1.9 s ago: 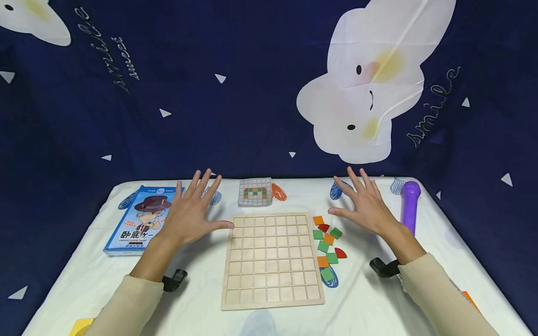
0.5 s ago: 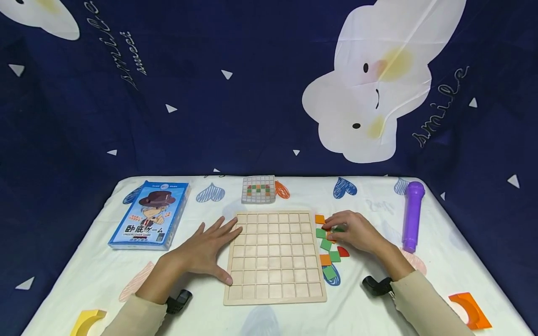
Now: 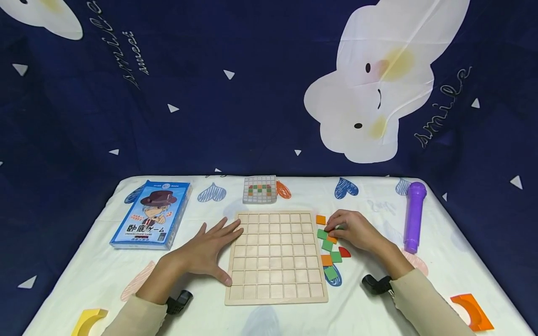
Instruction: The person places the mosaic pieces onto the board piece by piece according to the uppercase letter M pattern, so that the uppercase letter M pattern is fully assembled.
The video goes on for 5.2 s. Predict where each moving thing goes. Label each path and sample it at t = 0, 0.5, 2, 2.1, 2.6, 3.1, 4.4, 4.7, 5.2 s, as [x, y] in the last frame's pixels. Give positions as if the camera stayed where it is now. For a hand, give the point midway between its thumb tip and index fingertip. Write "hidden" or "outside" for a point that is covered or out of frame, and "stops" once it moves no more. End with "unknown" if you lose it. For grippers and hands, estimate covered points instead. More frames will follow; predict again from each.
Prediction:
red quarter-circle mosaic piece: [329, 229] [330, 226] [280, 231] [277, 231] [261, 235] [252, 241] stops
right hand: [322, 234] [321, 231] [274, 235] [272, 236] [254, 238] [245, 243] stops

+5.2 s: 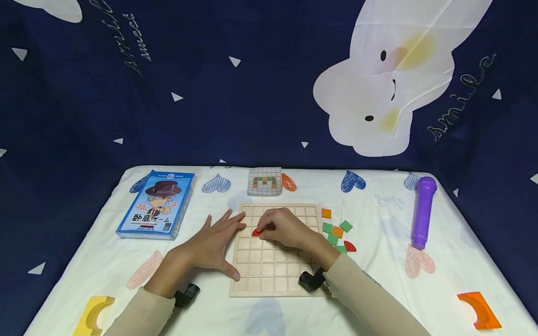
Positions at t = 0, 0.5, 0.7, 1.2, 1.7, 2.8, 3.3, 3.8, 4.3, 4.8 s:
green square mosaic piece: [346, 226] [346, 226] [346, 226] [346, 226] [346, 226] [343, 221] [322, 217] [293, 226] [275, 229] [270, 234]
right hand: [251, 236] [273, 230] [291, 227] [331, 218] [340, 229] [336, 225] [317, 221] [287, 229] [268, 233] [263, 238]

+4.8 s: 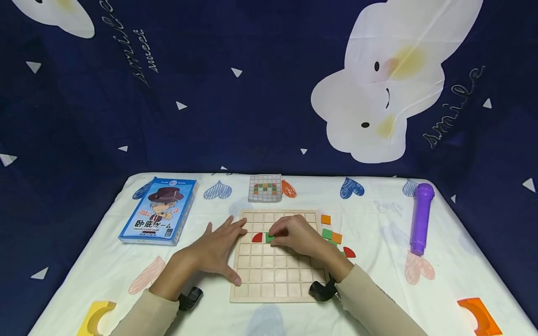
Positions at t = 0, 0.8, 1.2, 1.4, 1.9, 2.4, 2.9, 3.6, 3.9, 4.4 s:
right hand: [263, 242] [261, 244] [261, 245] [261, 245] [272, 236] [313, 223] [323, 225] [319, 230] stops

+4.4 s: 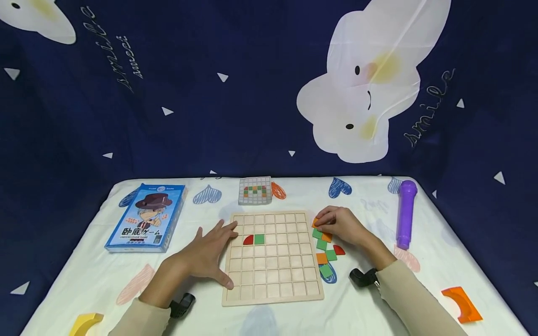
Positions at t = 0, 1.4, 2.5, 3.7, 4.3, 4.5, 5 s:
orange square mosaic piece: [316, 222] [293, 228] [272, 239] stops
right hand: [311, 230] [286, 231] [264, 242] [263, 244] [263, 244] [264, 244] [278, 229]

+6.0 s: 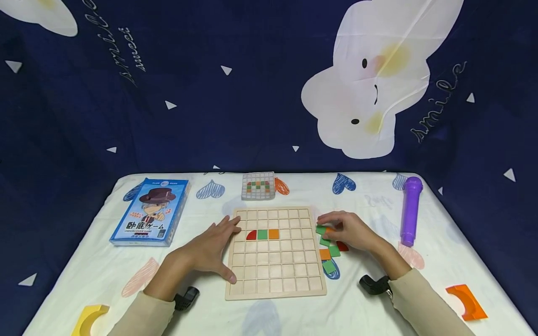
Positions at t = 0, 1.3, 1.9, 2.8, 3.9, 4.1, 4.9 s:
green square mosaic piece: [321, 230] [322, 231] [322, 232] [304, 229] [285, 234] stops
right hand: [315, 232] [314, 235] [315, 236] [297, 232] [277, 239] stops

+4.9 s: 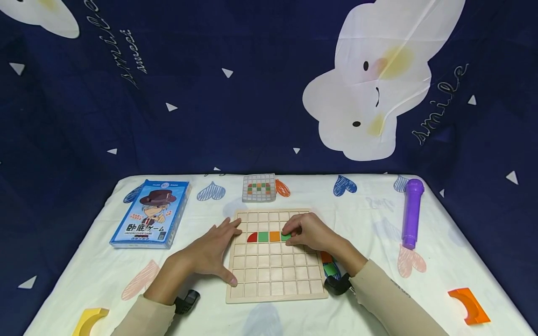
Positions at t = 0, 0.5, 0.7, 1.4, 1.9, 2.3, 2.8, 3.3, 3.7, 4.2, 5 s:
red quarter-circle mosaic piece: [344, 250] [344, 250] [344, 250] [344, 250] [344, 250] [343, 250] [344, 251] [344, 250] [345, 248] [344, 239] [320, 234]
right hand: [278, 242] [280, 240] [290, 235] [322, 240] [335, 249] [337, 253] [336, 255] [335, 255] [337, 252] [336, 243] [314, 237]

